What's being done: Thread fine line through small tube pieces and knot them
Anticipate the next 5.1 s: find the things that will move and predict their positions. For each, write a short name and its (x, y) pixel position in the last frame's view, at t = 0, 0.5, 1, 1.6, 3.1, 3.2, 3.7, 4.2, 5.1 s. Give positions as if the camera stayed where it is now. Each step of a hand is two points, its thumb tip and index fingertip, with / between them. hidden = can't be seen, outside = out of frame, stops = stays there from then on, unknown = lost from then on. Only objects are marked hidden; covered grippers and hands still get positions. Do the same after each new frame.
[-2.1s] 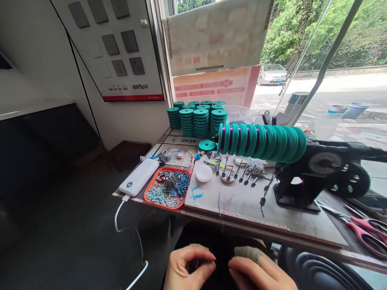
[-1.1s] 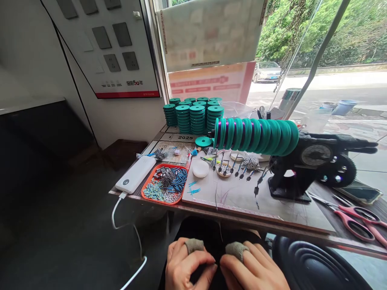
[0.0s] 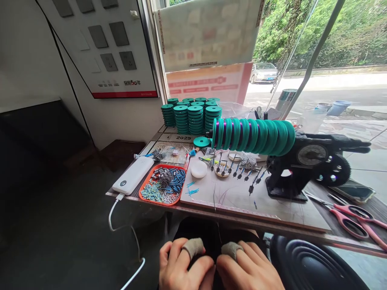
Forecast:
fine fishing line: (219, 234) (218, 233) (218, 233) (219, 233) (217, 228) (218, 231) (217, 231) (216, 222) (219, 219)
right hand: (225, 257)/(223, 268) (225, 256)/(224, 269) (224, 256)/(223, 267) (224, 255)/(223, 271) (226, 254)/(217, 249) (234, 251)/(224, 259) (227, 247)/(222, 255) (228, 245)/(220, 243) (233, 241)/(228, 248)

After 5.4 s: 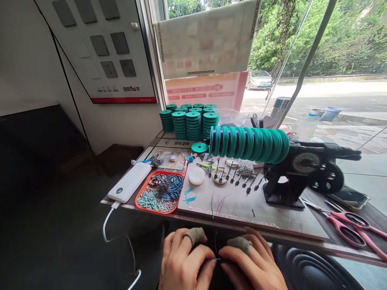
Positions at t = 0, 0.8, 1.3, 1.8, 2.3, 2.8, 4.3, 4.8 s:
small blue tube piece: (218, 259) (217, 261) (217, 260) (217, 254) hidden hidden (204, 242) (205, 242)
left hand: (209, 256)/(212, 258) (214, 252)/(211, 260) (215, 254)/(213, 260) (214, 245)/(213, 253) (213, 247)/(214, 258) (214, 247)/(215, 259) (170, 205)/(171, 208) (165, 201)/(169, 206)
right hand: (227, 255)/(223, 256) (226, 251)/(225, 261) (226, 251)/(220, 255) (229, 247)/(225, 256) (227, 251)/(224, 261) (226, 249)/(226, 262) (214, 234)/(212, 244) (215, 237)/(211, 244)

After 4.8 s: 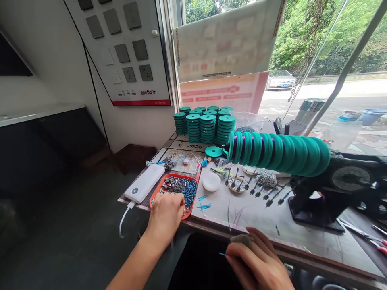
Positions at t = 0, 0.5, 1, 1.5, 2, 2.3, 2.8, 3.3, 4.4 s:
tiny metal connector: hidden hidden (205, 237) (206, 242) (208, 243) (208, 243) (208, 245) (218, 248) hidden
left hand: (180, 204)/(184, 209) (180, 204)/(185, 207) (206, 239)/(203, 230) (203, 243)/(199, 233) (203, 244)/(203, 236) (209, 246)/(198, 232) (211, 248)/(199, 232) (214, 252)/(223, 259) (203, 239)/(209, 219)
right hand: (234, 250)/(230, 258) (236, 249)/(231, 258) (235, 250)/(230, 254) (233, 252)/(229, 258) (234, 252)/(229, 259) (235, 252)/(229, 259) (234, 252)/(230, 259) (229, 251)/(226, 257) (226, 219)/(223, 227)

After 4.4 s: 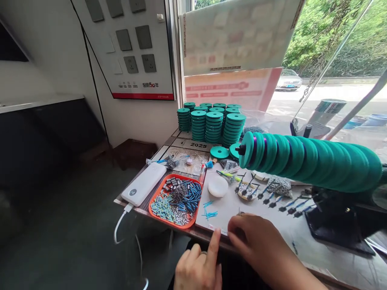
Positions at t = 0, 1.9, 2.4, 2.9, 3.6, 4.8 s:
right hand: (234, 230)/(231, 239) (290, 250)/(272, 251) (283, 248)/(277, 255) (291, 265)/(288, 273) (305, 266)/(287, 271) (291, 281)/(287, 287)

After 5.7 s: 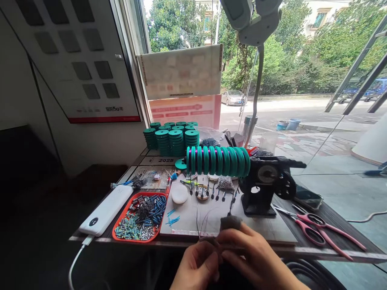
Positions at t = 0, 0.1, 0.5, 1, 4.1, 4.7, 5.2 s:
left hand: (216, 250)/(220, 263) (215, 253)/(220, 263) (213, 255)/(216, 257) (212, 257)/(218, 266) (212, 258)/(212, 264) (228, 274)/(229, 280) (230, 278)/(232, 287)
right hand: (226, 249)/(220, 248) (230, 246)/(223, 240) (219, 251)/(215, 251) (216, 257)/(214, 257) (222, 273)/(209, 250) (233, 265)/(224, 249) (230, 269)/(225, 253)

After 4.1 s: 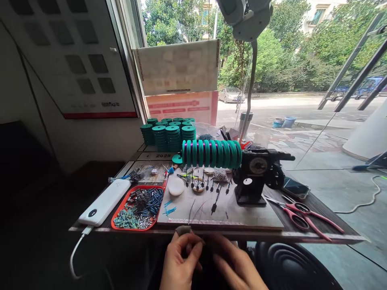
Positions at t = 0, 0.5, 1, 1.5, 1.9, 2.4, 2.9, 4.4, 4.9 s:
left hand: (204, 242)/(205, 247) (218, 253)/(219, 258) (220, 257)/(221, 265) (219, 254)/(220, 262) (210, 235)/(213, 242) (204, 241)/(217, 235) (224, 254)/(220, 257) (222, 256)/(224, 264) (200, 237)/(206, 240)
right hand: (214, 255)/(203, 236) (222, 245)/(215, 232) (221, 250)/(216, 237) (221, 258)/(220, 269) (210, 233)/(203, 241) (205, 215)/(206, 223) (235, 249)/(223, 253) outside (187, 232)/(188, 231)

